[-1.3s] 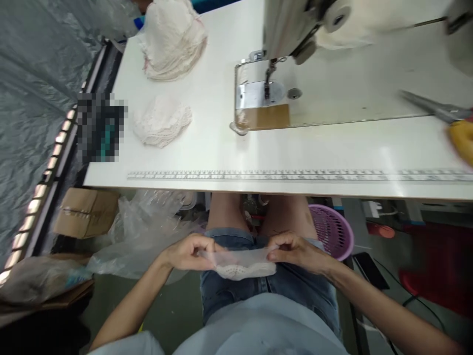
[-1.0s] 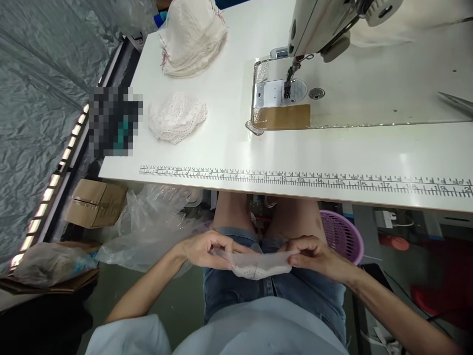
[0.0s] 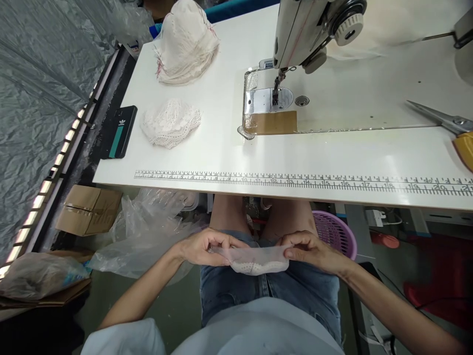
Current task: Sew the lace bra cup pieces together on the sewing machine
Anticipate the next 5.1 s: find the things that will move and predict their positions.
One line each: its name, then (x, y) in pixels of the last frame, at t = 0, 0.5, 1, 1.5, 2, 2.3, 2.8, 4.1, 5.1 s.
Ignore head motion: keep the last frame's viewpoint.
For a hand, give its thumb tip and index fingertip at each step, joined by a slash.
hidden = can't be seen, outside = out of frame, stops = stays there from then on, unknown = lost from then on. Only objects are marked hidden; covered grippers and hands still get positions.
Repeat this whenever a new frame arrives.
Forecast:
white lace and mesh bra cup: (256, 259) (255, 260) (248, 260) (242, 259) (242, 255) (244, 257) (246, 252) (253, 246) (254, 250)
left hand: (231, 265)/(226, 264) (230, 268)/(226, 266) (229, 266)/(224, 265) (230, 263)/(229, 263) (239, 256)/(237, 256) (243, 259)/(240, 255) (246, 256)/(244, 251) (249, 244)/(248, 243) (255, 249)/(253, 246)
right hand: (284, 254)/(281, 260) (284, 256)/(280, 258) (267, 269)/(259, 263) (257, 261)/(254, 264) (253, 266)/(259, 266) (257, 262)/(262, 266) (253, 260)/(265, 261) (257, 254)/(266, 258) (254, 251)/(261, 255)

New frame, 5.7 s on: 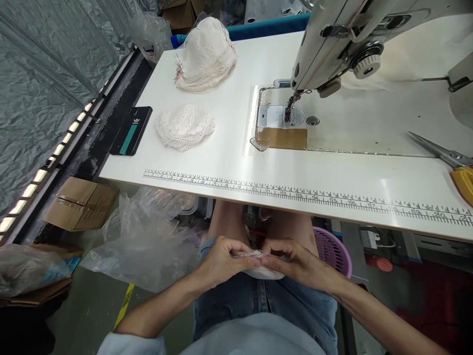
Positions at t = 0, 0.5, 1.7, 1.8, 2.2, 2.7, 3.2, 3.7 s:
right hand: (262, 263)/(267, 270) (260, 257)/(267, 268) (269, 282)/(272, 277) (266, 275)/(270, 275) (266, 272)/(270, 272) (262, 272)/(268, 271) (259, 275)/(266, 270) (260, 268)/(267, 274)

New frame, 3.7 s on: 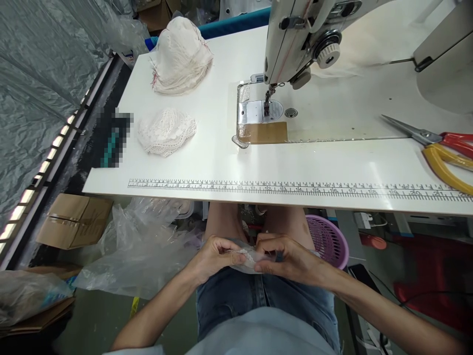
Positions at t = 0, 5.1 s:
white lace and mesh bra cup: (248, 258) (252, 269)
scissors with red and yellow handles: (435, 145) (310, 267)
left hand: (249, 259)/(249, 258) (259, 263)/(257, 261)
right hand: (253, 266)/(261, 270) (318, 285)/(298, 262)

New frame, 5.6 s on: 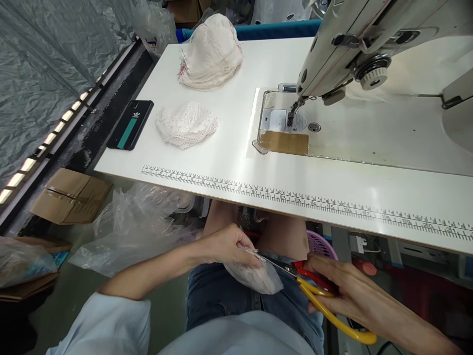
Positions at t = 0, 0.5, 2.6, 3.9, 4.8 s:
left hand: (265, 268)/(258, 267) (264, 269)/(261, 265) (265, 272)/(264, 253) (267, 277)/(264, 270) (264, 273)/(263, 269)

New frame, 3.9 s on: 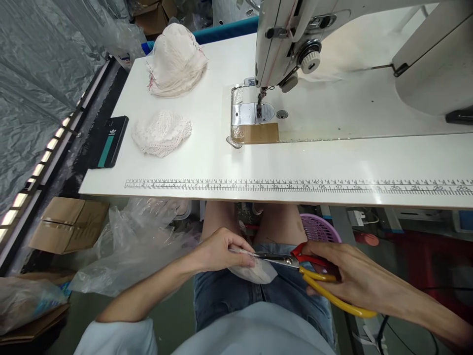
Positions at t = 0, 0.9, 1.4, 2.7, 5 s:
white lace and mesh bra cup: (255, 269) (253, 268) (251, 254) (248, 256) (88, 23)
scissors with red and yellow handles: (307, 267) (300, 265) (353, 209) (365, 141) (365, 141)
left hand: (258, 265)/(258, 259) (255, 262)/(257, 259) (253, 256)/(251, 253) (250, 262)/(251, 255) outside
right hand: (303, 280)/(299, 265) (297, 271)/(296, 267) (358, 226)/(352, 201) (253, 254)/(257, 257) unknown

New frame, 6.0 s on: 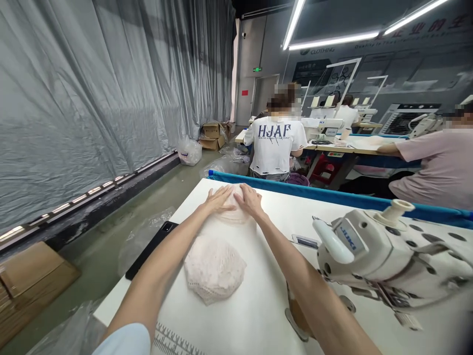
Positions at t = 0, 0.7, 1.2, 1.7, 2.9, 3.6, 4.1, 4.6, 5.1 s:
white lace and mesh bra cup: (234, 200) (236, 202) (236, 202) (236, 202) (236, 202) (236, 202) (240, 202) (239, 201) (234, 220)
white lace fabric piece: (214, 267) (214, 267) (214, 267) (211, 265) (221, 259) (216, 270) stops
left hand: (236, 209)/(234, 188) (223, 231)/(225, 198) (203, 299)/(209, 265) (230, 291)/(235, 286) (205, 254)/(218, 246) (231, 207)/(235, 207) (243, 201)/(245, 206) (235, 188)/(237, 193) (236, 242)/(229, 213)
right hand: (234, 194)/(238, 187) (254, 243)/(253, 228) unknown

